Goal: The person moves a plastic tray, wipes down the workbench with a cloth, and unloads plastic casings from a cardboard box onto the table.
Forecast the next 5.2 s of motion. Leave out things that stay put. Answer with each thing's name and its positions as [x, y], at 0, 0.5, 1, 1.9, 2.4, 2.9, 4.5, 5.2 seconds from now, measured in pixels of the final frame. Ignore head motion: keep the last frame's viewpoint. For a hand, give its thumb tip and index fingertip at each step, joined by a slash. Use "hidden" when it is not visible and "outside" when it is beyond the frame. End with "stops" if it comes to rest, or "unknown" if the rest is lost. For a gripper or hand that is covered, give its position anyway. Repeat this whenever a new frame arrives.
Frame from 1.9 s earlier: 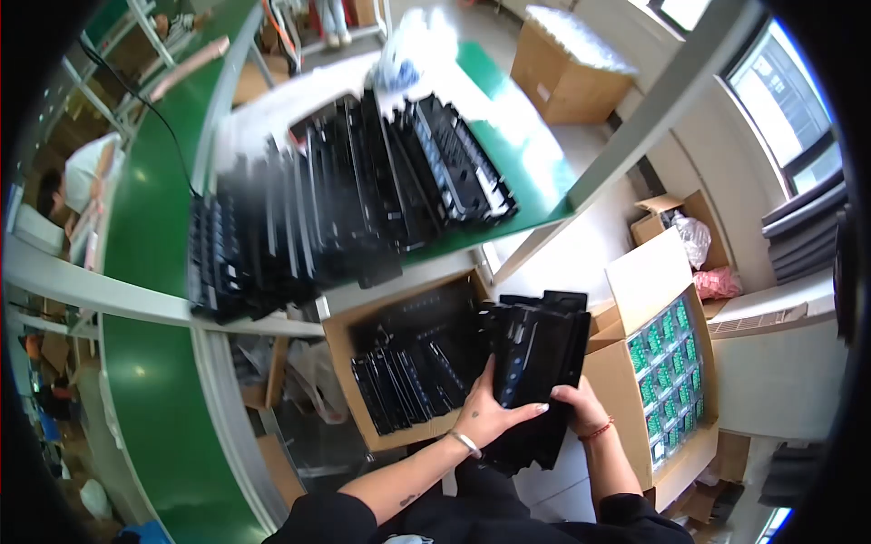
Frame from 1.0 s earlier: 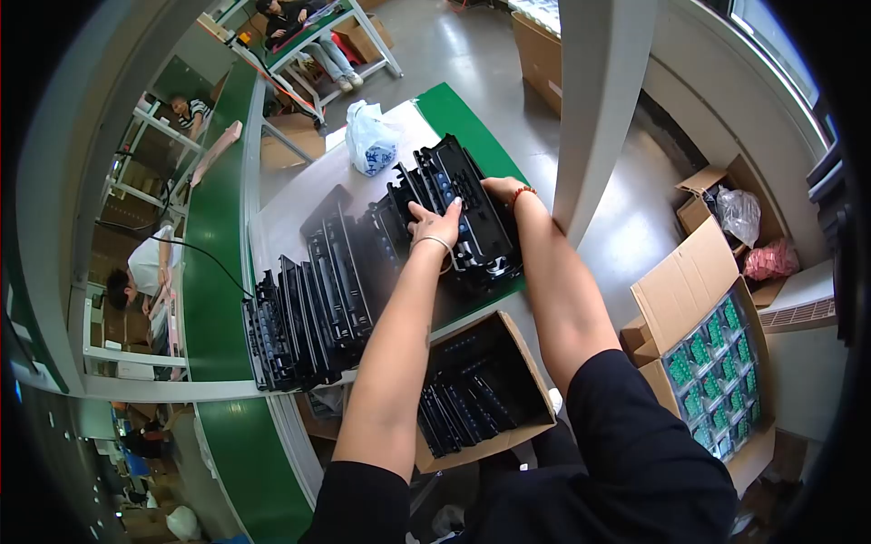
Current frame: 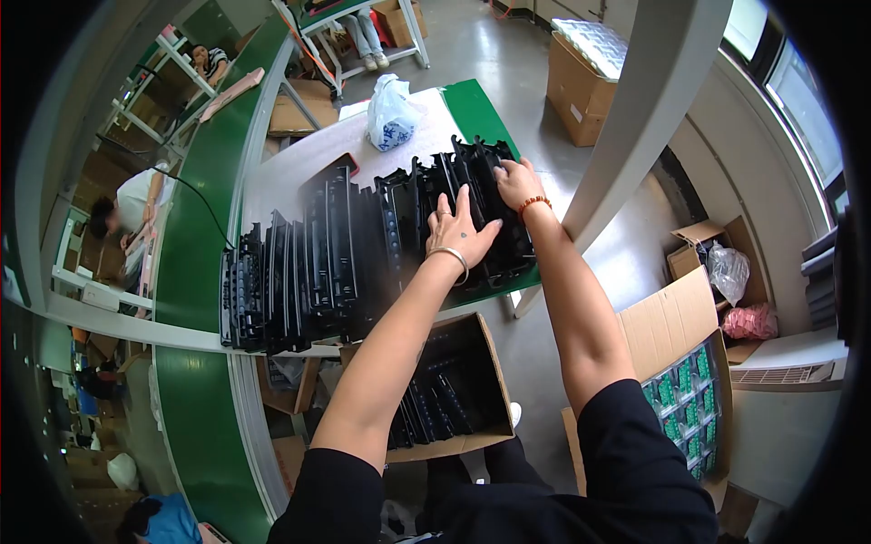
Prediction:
left hand: [498, 222]/[457, 186] [418, 328]/[403, 300] [392, 417]/[373, 418] [386, 397]/[375, 403] [394, 406]/[375, 402] [378, 413]/[374, 407] [215, 324]/[221, 299] [437, 396]/[413, 397]
right hand: [490, 170]/[497, 163] [487, 170]/[498, 147] [436, 409]/[444, 405] [403, 404]/[417, 400] [400, 405]/[409, 400] [392, 409]/[400, 398] [388, 386]/[390, 371] [460, 387]/[481, 374]

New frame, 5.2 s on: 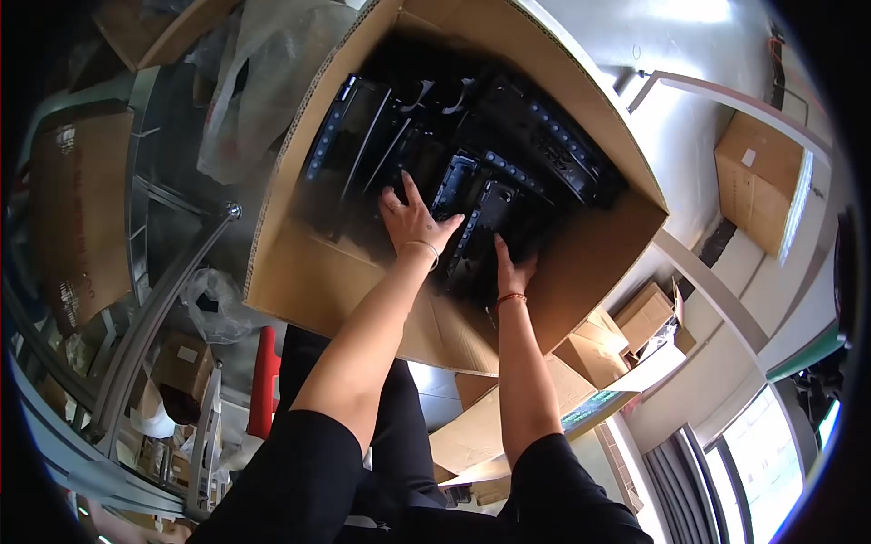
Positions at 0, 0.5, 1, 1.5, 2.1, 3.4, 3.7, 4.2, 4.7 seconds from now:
left hand: [456, 216]/[406, 177] [451, 217]/[406, 168] [445, 234]/[400, 180] [438, 231]/[397, 174] [446, 215]/[405, 171] [453, 246]/[420, 171] [455, 241]/[413, 175] [455, 237]/[410, 170] [441, 238]/[427, 187]
right hand: [499, 235]/[529, 237] [497, 242]/[529, 238] [493, 238]/[519, 234] [507, 247]/[508, 238] [494, 238]/[495, 232] [474, 239]/[486, 231] [465, 249]/[471, 230] [467, 247]/[472, 231] [462, 244]/[463, 228]

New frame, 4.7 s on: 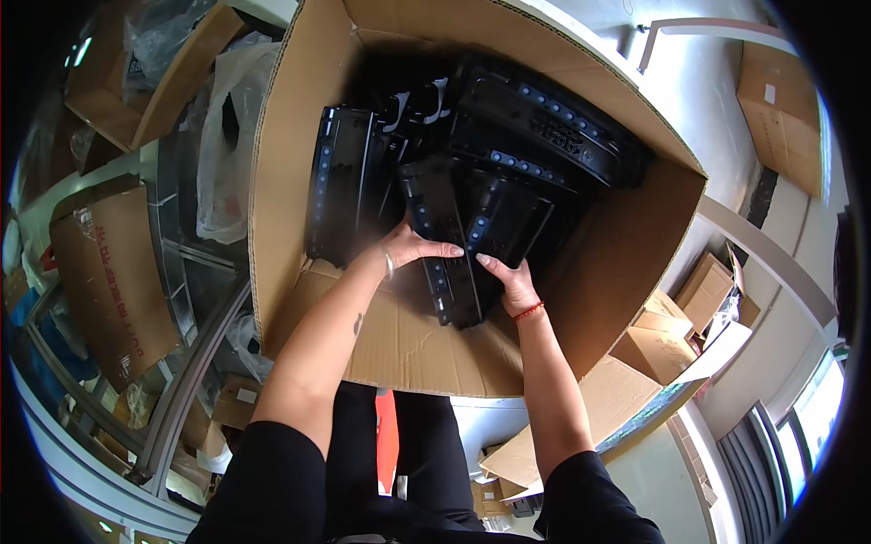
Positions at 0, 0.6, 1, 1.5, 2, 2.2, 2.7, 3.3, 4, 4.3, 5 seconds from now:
stack of black plastic casings: [470, 238] [474, 251] outside hidden hidden hidden hidden hidden hidden hidden hidden
left hand: [458, 257]/[438, 204] [464, 275]/[459, 242] unknown
right hand: [481, 260]/[484, 241] [500, 277]/[495, 260] unknown

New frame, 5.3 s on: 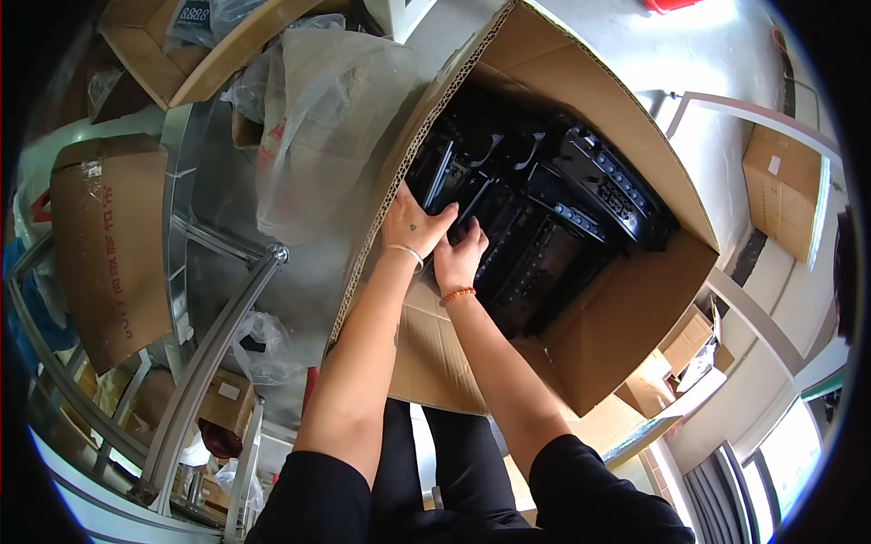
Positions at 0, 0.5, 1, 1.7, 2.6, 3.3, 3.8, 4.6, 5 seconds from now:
stack of black plastic casings: [438, 197] [432, 205] [431, 210] [424, 215] [428, 217] [513, 326] hidden hidden hidden
left hand: [458, 206]/[394, 167] [445, 203]/[386, 167] [442, 209]/[395, 177] [433, 190]/[393, 164] [433, 198]/[422, 181] [516, 303]/[504, 292] unknown
right hand: [437, 226]/[473, 217] [438, 226]/[480, 213] [449, 214]/[457, 209] [453, 197]/[464, 202] [449, 226]/[460, 213] [528, 344]/[526, 293] unknown

